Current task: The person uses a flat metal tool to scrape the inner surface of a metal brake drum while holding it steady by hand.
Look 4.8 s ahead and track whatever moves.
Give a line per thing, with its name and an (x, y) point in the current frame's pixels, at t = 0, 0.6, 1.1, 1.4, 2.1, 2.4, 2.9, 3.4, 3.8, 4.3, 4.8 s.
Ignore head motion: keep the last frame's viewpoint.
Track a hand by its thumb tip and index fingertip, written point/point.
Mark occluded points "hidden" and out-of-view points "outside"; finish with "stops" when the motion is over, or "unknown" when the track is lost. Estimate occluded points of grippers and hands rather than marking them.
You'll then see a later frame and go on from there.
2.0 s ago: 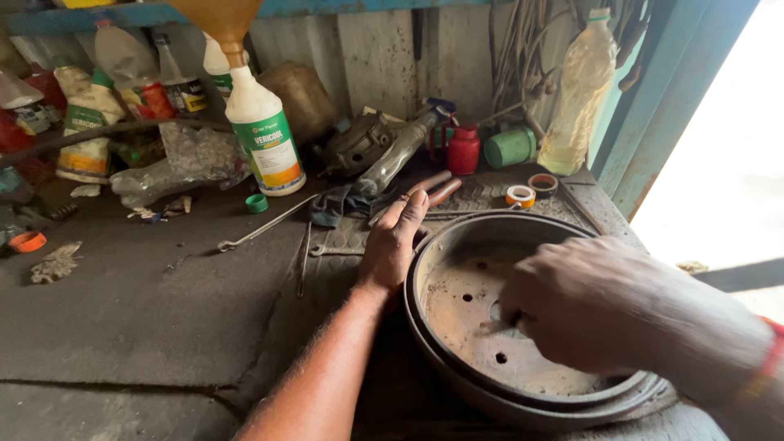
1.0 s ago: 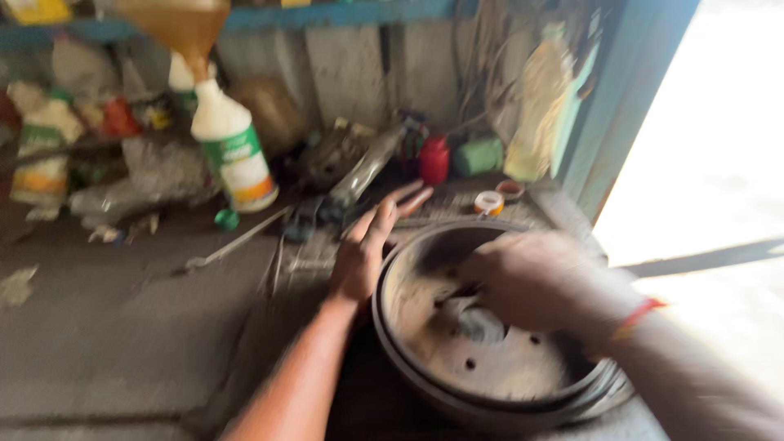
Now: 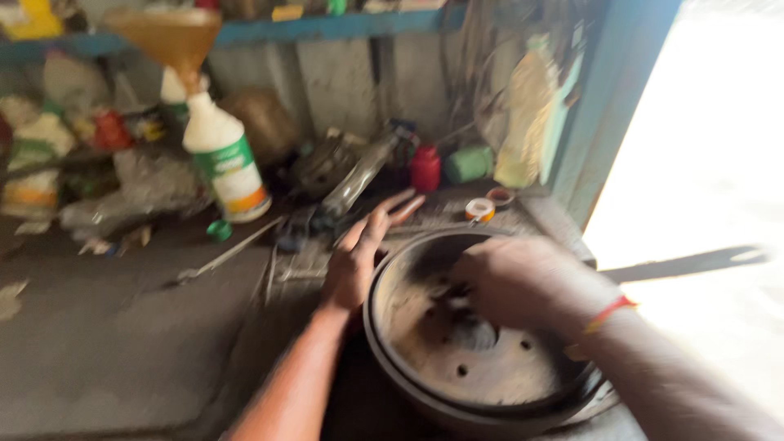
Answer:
long flat metal bar with end holes: (610, 274) (610, 250) (578, 267) (599, 258) (583, 275) (573, 273) (572, 274) (572, 278) (568, 291) (577, 293) (577, 285)
right hand: (477, 295)/(456, 287) (486, 284)/(459, 278) (464, 302)/(431, 293) (468, 283)/(440, 278) (447, 289)/(424, 282) (447, 283)/(416, 281) (450, 287)/(413, 275) (439, 293)/(407, 281) (449, 302)/(419, 308) (455, 294)/(434, 282) (459, 319)/(428, 304)

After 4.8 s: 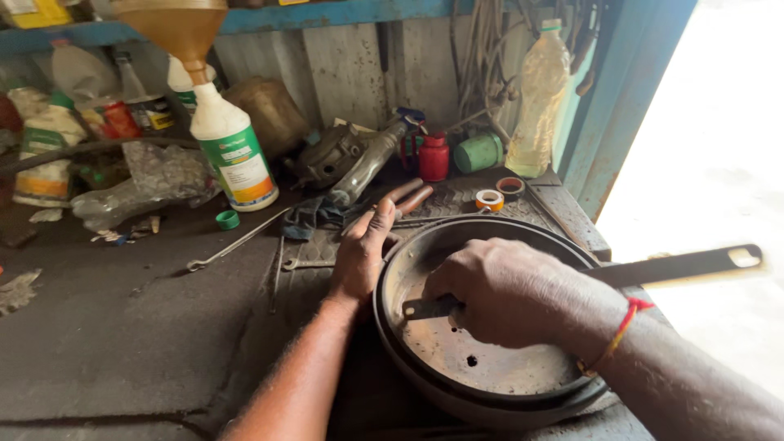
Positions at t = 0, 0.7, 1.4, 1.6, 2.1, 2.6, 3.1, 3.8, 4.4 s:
long flat metal bar with end holes: (588, 279) (644, 316) (628, 326) (595, 300) (597, 300) (601, 272) (604, 290) (613, 302) (626, 260)
right hand: (467, 314)/(435, 298) (461, 283)/(466, 273) (436, 314)/(437, 306) (447, 295)/(454, 293) (442, 304)/(428, 286) (461, 352)/(434, 335) (439, 304)/(434, 292) (449, 292)/(445, 286) (490, 265)/(483, 255)

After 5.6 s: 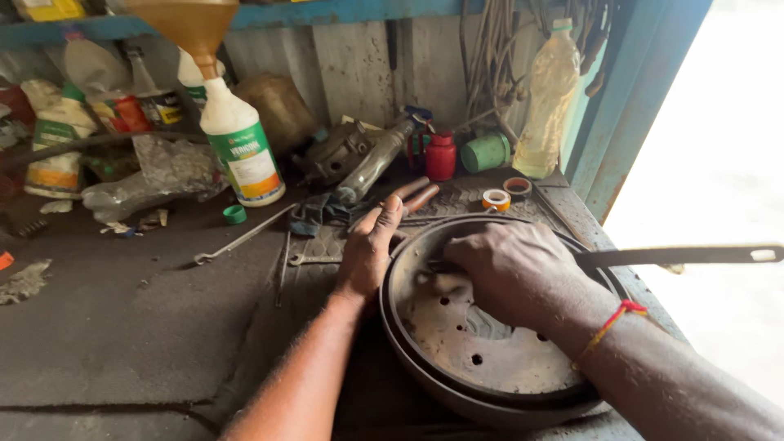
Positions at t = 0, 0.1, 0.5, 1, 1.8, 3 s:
long flat metal bar with end holes: (606, 258) (587, 262) (599, 279) (593, 283) (610, 265) (635, 284)
left hand: (390, 193)/(423, 183) (387, 192)/(423, 181) (381, 191)/(419, 180) (389, 194)/(421, 183) (365, 213)/(382, 224) (346, 198)/(369, 212)
right hand: (472, 277)/(448, 262) (471, 282)/(435, 276) (478, 285)/(437, 275) (470, 309)/(418, 304) (469, 259)/(440, 216) (481, 236)/(447, 209)

